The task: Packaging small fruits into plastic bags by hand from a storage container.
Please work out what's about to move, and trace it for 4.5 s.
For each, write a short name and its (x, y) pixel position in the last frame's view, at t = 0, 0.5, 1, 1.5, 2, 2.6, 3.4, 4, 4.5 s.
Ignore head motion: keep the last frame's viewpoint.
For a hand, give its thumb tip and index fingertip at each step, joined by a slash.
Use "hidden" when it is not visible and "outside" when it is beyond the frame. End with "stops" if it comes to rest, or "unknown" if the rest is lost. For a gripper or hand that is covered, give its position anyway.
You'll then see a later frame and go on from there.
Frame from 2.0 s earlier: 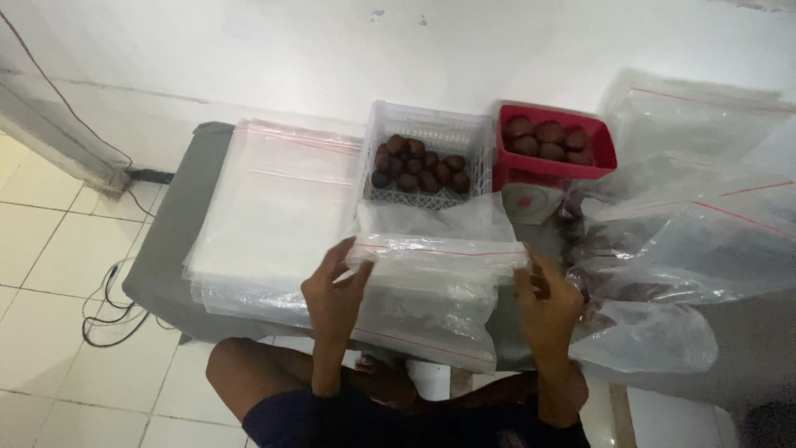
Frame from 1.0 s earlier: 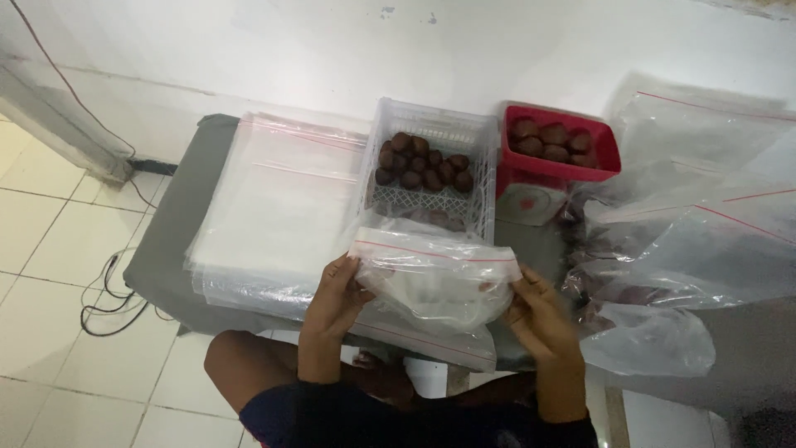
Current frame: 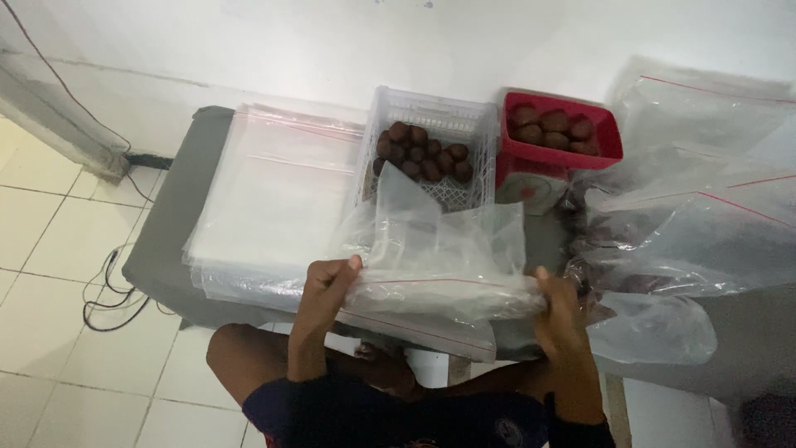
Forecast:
clear zip bag with red stripe: (445, 259) (439, 243) (449, 237) (450, 228) (460, 221) (439, 225) (439, 254) (446, 280) (433, 271)
left hand: (354, 260)/(361, 291) (363, 265)/(358, 263) (366, 274)/(385, 248) (390, 294)/(357, 219) (390, 273)/(376, 224) (345, 247)/(343, 225) (367, 256)/(374, 243) (355, 263)/(374, 260) (345, 263)/(343, 286)
right hand: (540, 274)/(525, 284) (511, 284)/(512, 246) (529, 278)/(536, 235) (497, 302)/(535, 230) (527, 274)/(555, 222) (510, 259)/(524, 249) (515, 253)/(515, 242) (534, 267)/(514, 272) (529, 278)/(519, 300)

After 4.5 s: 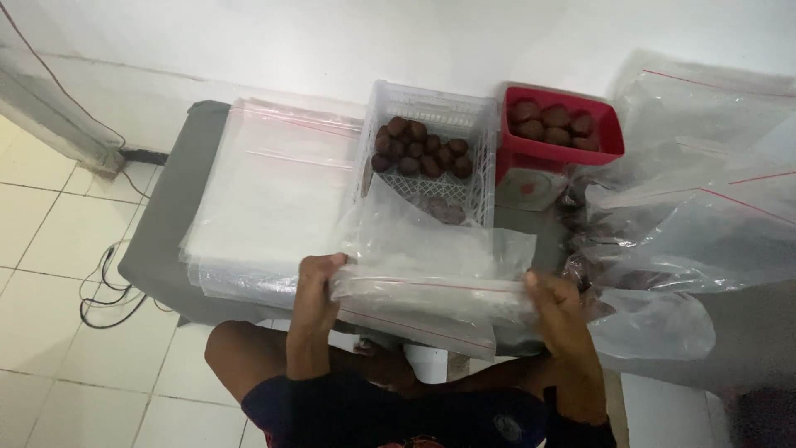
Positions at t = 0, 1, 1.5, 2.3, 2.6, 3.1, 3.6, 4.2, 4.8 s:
clear zip bag with red stripe: (433, 268) (460, 237) (468, 237) (459, 214) (438, 226) (447, 239) (442, 278) (443, 282) (448, 265)
left hand: (344, 259)/(342, 283) (370, 271)/(352, 244) (381, 272)/(383, 236) (360, 255)/(355, 209) (351, 248)/(344, 222) (372, 246)/(366, 226) (364, 253)/(380, 249) (349, 253)/(358, 280) (357, 267)/(361, 285)
right hand: (530, 275)/(519, 297) (524, 268)/(555, 228) (537, 272)/(573, 228) (533, 267)/(574, 222) (511, 266)/(526, 255) (518, 260)/(526, 238) (521, 269)/(505, 262) (538, 272)/(520, 282) (522, 287)/(525, 248)

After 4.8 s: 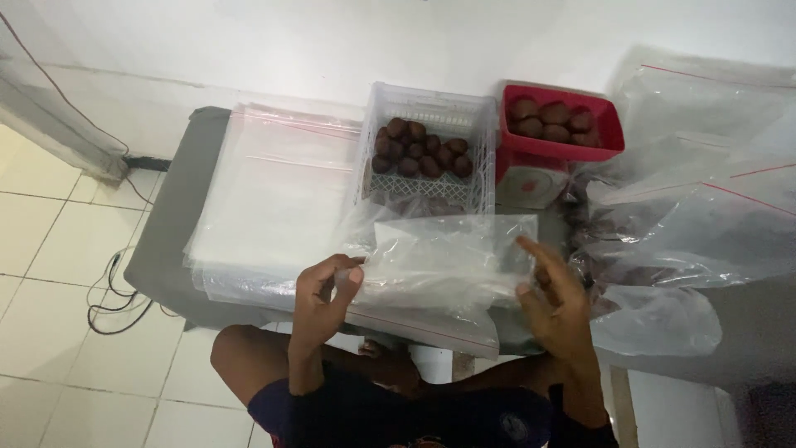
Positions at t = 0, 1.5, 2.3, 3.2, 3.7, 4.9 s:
clear zip bag with red stripe: (448, 264) (460, 264) (480, 242) (448, 202) (435, 163) (435, 164)
left hand: (357, 268)/(362, 285) (398, 281)/(379, 230) (412, 264)/(442, 227) (395, 219)/(416, 174) (388, 199)/(397, 151) (399, 195)/(401, 156)
right hand: (523, 285)/(525, 245) (514, 313)/(547, 239) (549, 211)/(545, 217) (485, 222)/(492, 173) (493, 172)/(487, 154) (522, 126)/(543, 126)

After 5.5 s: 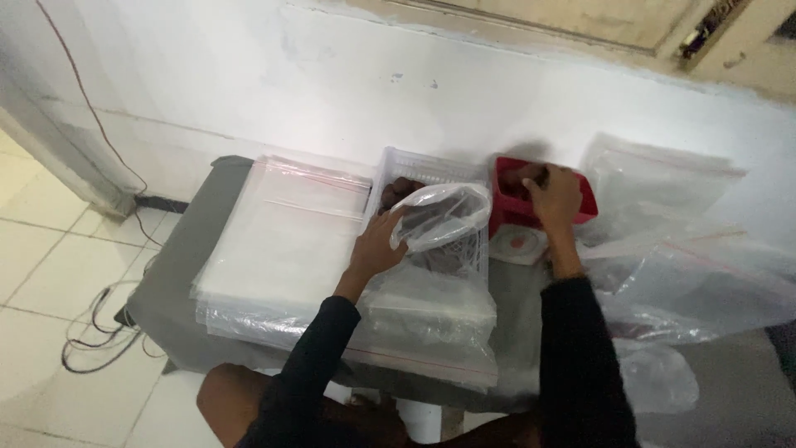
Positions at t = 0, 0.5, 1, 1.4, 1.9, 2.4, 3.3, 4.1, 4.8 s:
handful of brown fruits: (534, 175) (430, 229) (412, 223) (413, 234) (410, 235) (406, 234) (406, 234) hidden hidden
handful of brown fruits: (510, 183) (510, 183) (510, 183) (510, 183) (510, 183) (515, 184) (523, 186) (425, 226) (418, 228)
right hand: (522, 178)/(543, 171) (424, 241)/(435, 217) (401, 232)/(407, 214) (407, 240)/(404, 229) (414, 232)/(412, 234) (487, 187)/(492, 196) (511, 190)/(530, 175) (414, 231)/(426, 226) (425, 226)/(425, 223)

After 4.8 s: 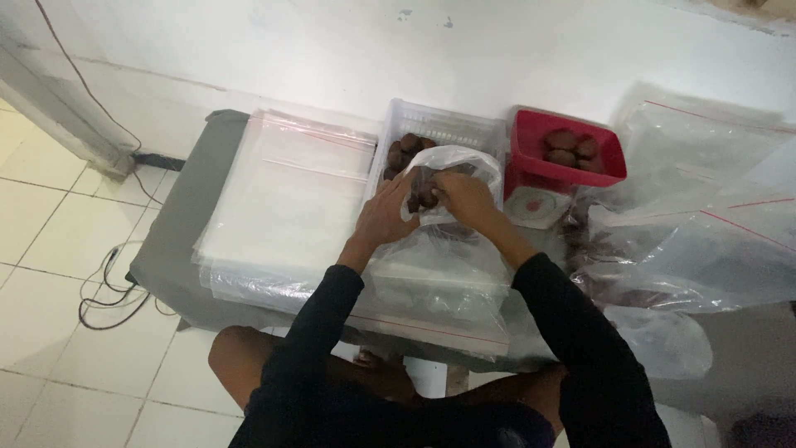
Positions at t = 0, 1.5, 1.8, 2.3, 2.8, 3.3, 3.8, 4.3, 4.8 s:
small brown fruit: (561, 158) (545, 138) (459, 189) (444, 186) (444, 190) (444, 190) (454, 183) stops
left hand: (419, 217)/(420, 167) (416, 218)/(418, 167) (415, 219)/(419, 167) (414, 220)/(418, 168) (414, 221)/(418, 170) (417, 212)/(418, 162) (401, 198)/(406, 181) (421, 196)/(425, 193) (427, 195)/(442, 175)
right hand: (434, 189)/(434, 186) (517, 141)/(536, 132) (446, 198)/(457, 187) (443, 189)/(450, 182) (450, 175)/(465, 172) (494, 165)/(497, 158) (501, 154)/(504, 147) (483, 158)/(484, 145) (487, 160)/(487, 148)

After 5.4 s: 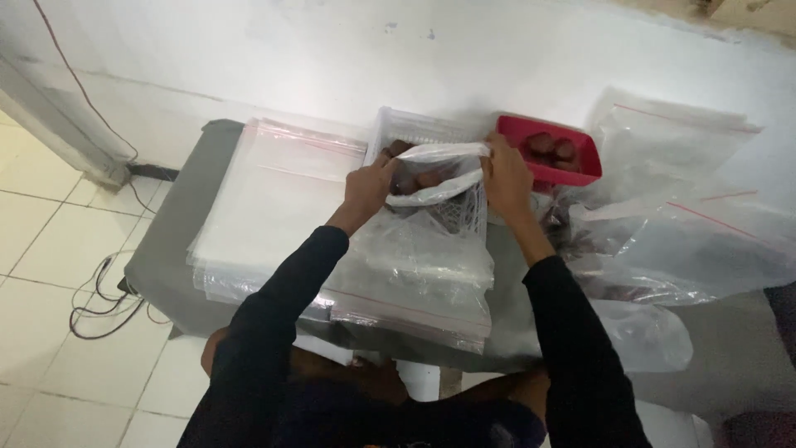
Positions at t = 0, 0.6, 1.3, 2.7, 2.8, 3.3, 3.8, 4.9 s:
small brown fruit: (567, 164) (567, 164) (567, 164) (561, 164) (561, 163) (497, 161) (442, 174) (444, 187)
left hand: (389, 182)/(395, 169) (397, 196)/(400, 179) (388, 198)/(401, 184) stops
right hand: (481, 152)/(486, 142) (476, 142)/(477, 127) (483, 151)/(484, 136) (546, 161)/(574, 162) (539, 157)/(568, 157) (470, 163)/(480, 164) (438, 181)/(450, 169) (486, 150)/(491, 146)

